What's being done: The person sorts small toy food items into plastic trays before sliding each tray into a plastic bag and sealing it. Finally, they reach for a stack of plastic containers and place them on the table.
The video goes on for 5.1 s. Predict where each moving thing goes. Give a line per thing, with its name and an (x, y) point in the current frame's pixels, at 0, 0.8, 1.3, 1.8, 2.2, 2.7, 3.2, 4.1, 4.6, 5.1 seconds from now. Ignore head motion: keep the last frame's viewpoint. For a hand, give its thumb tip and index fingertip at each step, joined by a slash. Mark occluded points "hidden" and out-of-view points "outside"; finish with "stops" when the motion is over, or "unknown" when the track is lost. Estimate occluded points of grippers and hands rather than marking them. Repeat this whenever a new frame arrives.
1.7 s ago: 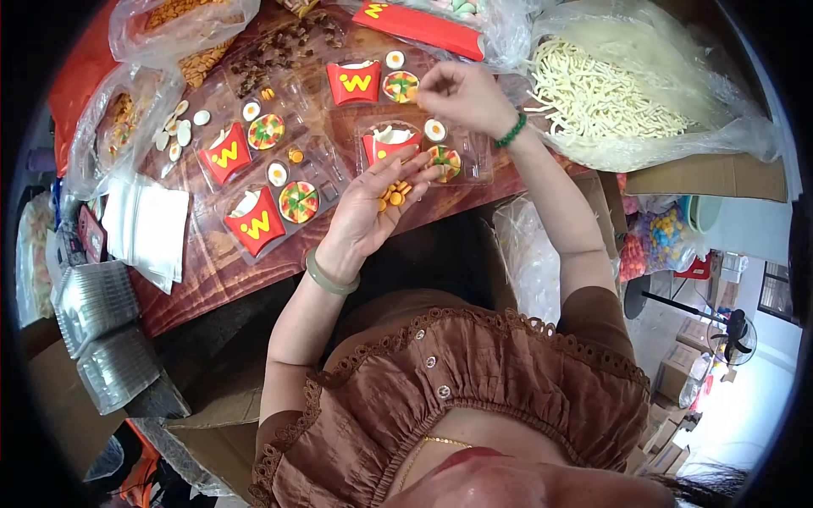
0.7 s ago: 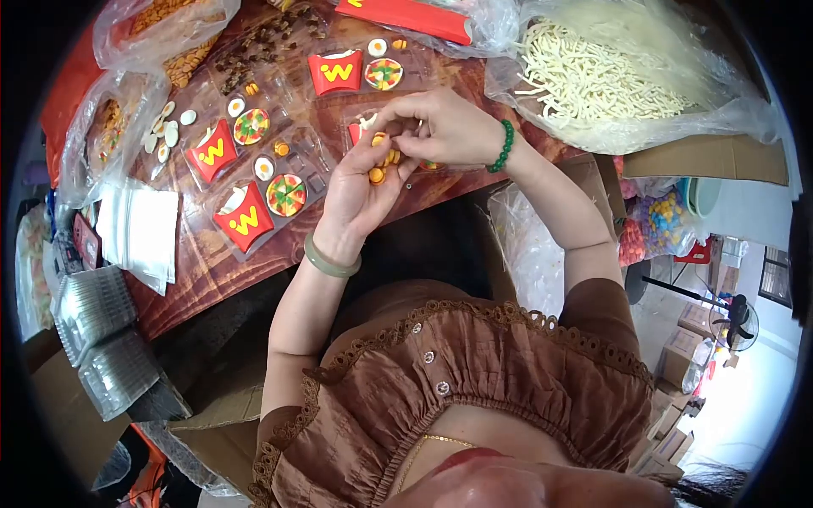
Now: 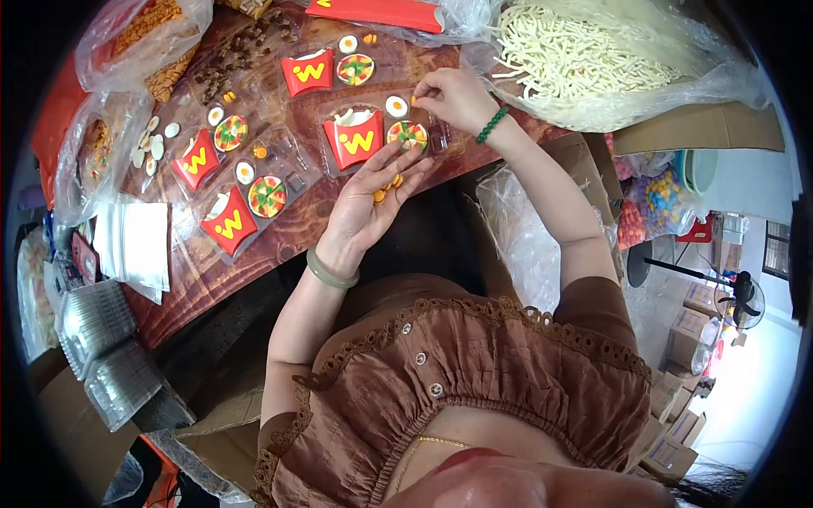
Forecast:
handful of toy hot dogs: hidden hidden hidden hidden hidden hidden (312, 208) (343, 215) (367, 199) (319, 196)
mini toy hot dog: hidden hidden hidden hidden hidden hidden hidden (329, 185) (372, 156) (292, 57)
left hand: (393, 162)/(403, 142) (125, 27)/(136, 30) outside outside outside outside (267, 175)/(311, 186) (303, 171)/(351, 169) (341, 157)/(383, 155) (296, 168)/(326, 146)
right hand: (419, 102)/(419, 96) (472, 100)/(475, 93) (494, 113)/(494, 104) (490, 110)/(488, 104) (490, 109)/(487, 105) (502, 106)/(498, 103) (285, 182)/(280, 186) (352, 165)/(332, 160) (385, 159)/(370, 150) (300, 59)/(296, 51)

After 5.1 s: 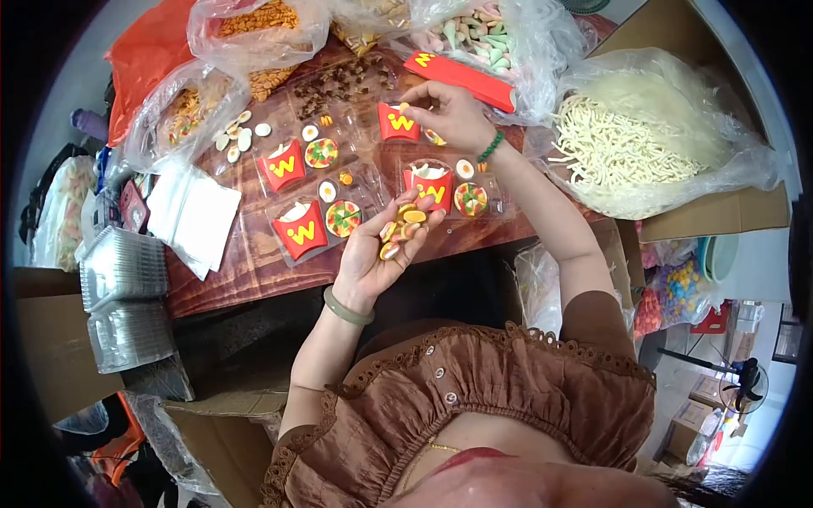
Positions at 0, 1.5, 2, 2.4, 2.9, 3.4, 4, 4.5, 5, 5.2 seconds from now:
handful of toy hot dogs: (401, 230) (443, 249) (449, 238) (436, 228) (444, 226) (452, 238) (448, 236) (397, 222) (343, 225) (339, 223)
mini toy hot dog: (404, 108) (452, 224) (469, 126) (456, 120) stops
mini toy hot dog: hidden hidden hidden hidden (456, 201) (498, 188) (489, 183) hidden hidden hidden
mini toy hot dog: hidden hidden hidden hidden hidden hidden hidden (407, 202) (335, 129) (332, 130)
left hand: (388, 202)/(416, 191) (442, 220)/(461, 216) (452, 211)/(466, 207) (436, 202)/(447, 198) (442, 197)/(457, 189) (457, 212)/(468, 204) (450, 211)/(461, 204) (385, 194)/(405, 186) (330, 200)/(352, 185) (324, 201)/(346, 184)
right hand: (408, 112)/(404, 102) (457, 230)/(450, 222) (473, 124)/(472, 120) (455, 115)/(461, 111) (464, 203)/(456, 193) (502, 195)/(506, 188) (492, 186)/(495, 179) (413, 200)/(409, 191) (331, 129)/(336, 121) (330, 130)/(334, 119)

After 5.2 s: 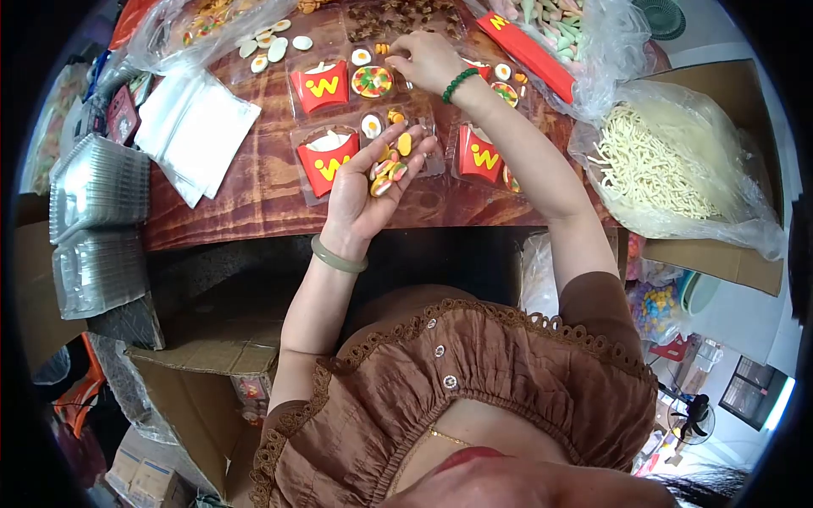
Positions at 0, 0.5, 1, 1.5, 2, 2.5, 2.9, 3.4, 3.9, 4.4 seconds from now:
handful of toy hot dogs: (389, 165) (389, 197) (389, 206) (396, 140) hidden hidden hidden hidden hidden hidden
mini toy hot dog: hidden (421, 153) (404, 137) stops
handful of brown toy cola bottles: hidden hidden hidden hidden hidden (414, 13) (407, 11) (407, 3) (390, 8) (368, 26)
left hand: (380, 135)/(406, 123) (378, 161)/(402, 147) (383, 173)/(404, 159) (394, 104)/(417, 98) outside (368, 27)/outside (393, 28)/outside outside outside (360, 5)/(383, 3)
right hand: (389, 61)/(395, 51) (425, 151)/(426, 145) (408, 138)/(408, 130) (496, 149)/(496, 131) (559, 201)/(563, 193) (471, 23)/outside (428, 25)/(421, 2) (410, 11)/(412, 7) outside (421, 16)/(422, 13)

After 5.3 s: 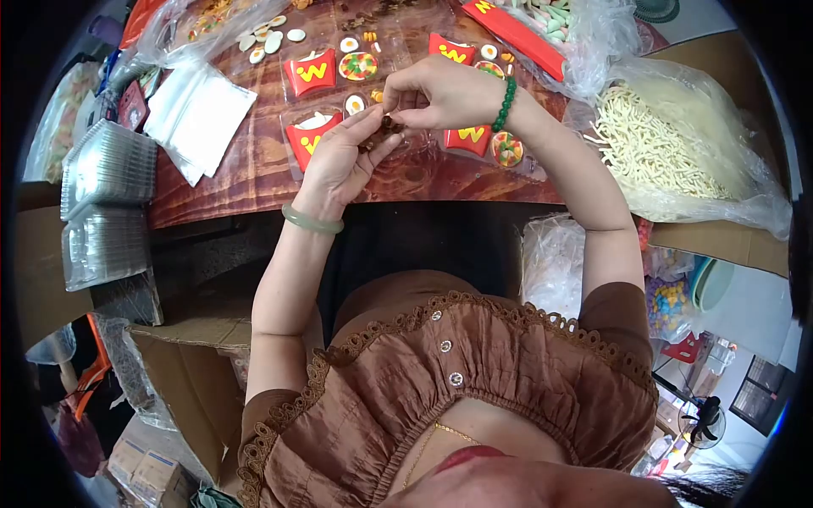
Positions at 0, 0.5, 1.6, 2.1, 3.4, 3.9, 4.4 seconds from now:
handful of brown toy cola bottles: (379, 133) (377, 138) (363, 171) (373, 165) (382, 166) (388, 154) (370, 145)
brown toy cola bottle: (390, 122) (380, 128) (394, 139) hidden hidden hidden (400, 139)
brown toy cola bottle: hidden hidden hidden hidden (404, 133) (398, 115) (387, 66)
left hand: (371, 109)/(390, 108) (364, 113)/(380, 113) (348, 145)/(367, 137) (350, 147)/(375, 134) (385, 136)/(387, 119) (390, 127)/(381, 108) (364, 120)/(367, 109)
right hand: (398, 118)/(394, 111) (385, 125)/(380, 103) (393, 133)/(396, 126) (391, 141)/(387, 131) (419, 129)/(411, 125) (408, 118)/(410, 115) (383, 62)/(391, 57)

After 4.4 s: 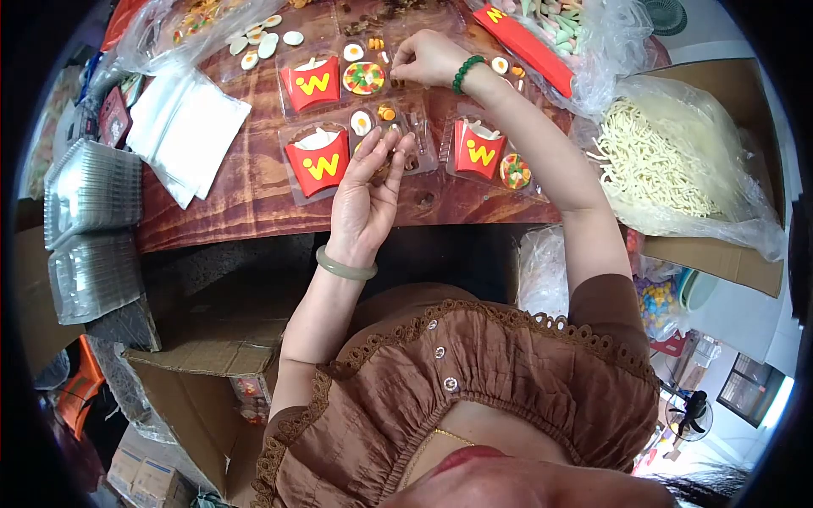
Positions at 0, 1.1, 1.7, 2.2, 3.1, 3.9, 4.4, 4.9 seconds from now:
handful of brown toy cola bottles: (381, 171) (395, 185) (451, 185) (485, 185) hidden (500, 180) hidden hidden
brown toy cola bottle: hidden hidden (455, 165) (540, 189) (537, 177) stops
brown toy cola bottle: hidden hidden hidden hidden hidden (505, 178) (528, 105) (524, 102)
left hand: (377, 146)/(377, 131) (368, 160)/(399, 138) (459, 168)/(452, 127) (494, 174)/(495, 149) (496, 172)/(496, 151) (507, 163)/(508, 130) (487, 149)/(487, 121) (482, 132)/(483, 111)
right hand: (392, 74)/(399, 68) (443, 209)/(437, 199) (465, 165)/(464, 163) (547, 187)/(548, 184) (545, 182)/(546, 174) (512, 184)/(509, 174) (528, 105)/(532, 103) (526, 106)/(527, 99)

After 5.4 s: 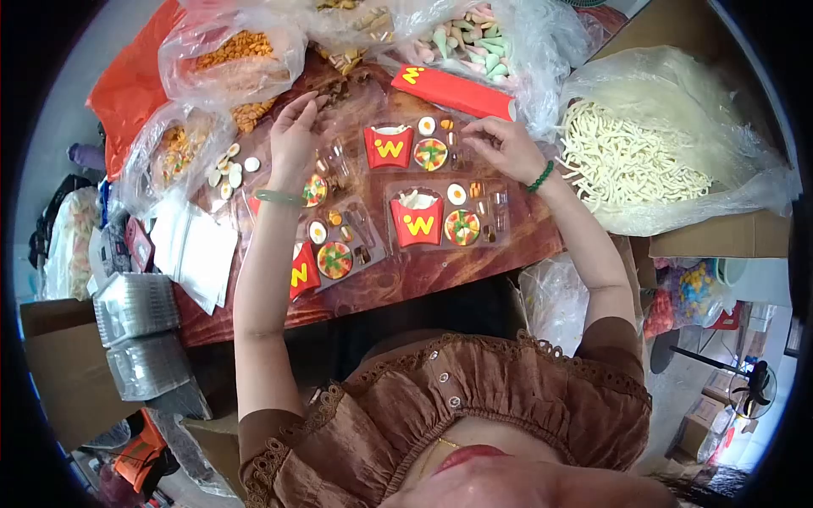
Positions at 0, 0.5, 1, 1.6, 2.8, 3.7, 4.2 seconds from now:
pink toy ice cream cone: hidden hidden hidden hidden (486, 139) (465, 138) (465, 138)
cream toy ice cream cone: hidden hidden hidden hidden hidden (493, 187) (495, 207)
pink toy ice cream cone: hidden hidden hidden hidden hidden (399, 165) (318, 146)
left hand: (312, 104)/(315, 95) (446, 59)/(460, 36) (478, 26)/(483, 8) (465, 16)/(467, 11) (477, 37)/(475, 36) (417, 181)/(408, 182) (341, 153)/(309, 168)
right hand: (471, 142)/(467, 130) (513, 21)/(515, 5) (480, 18)/(483, 13) (477, 27)/(475, 18) (503, 139)/(503, 130) (499, 192)/(501, 181) (503, 226)/(503, 216)

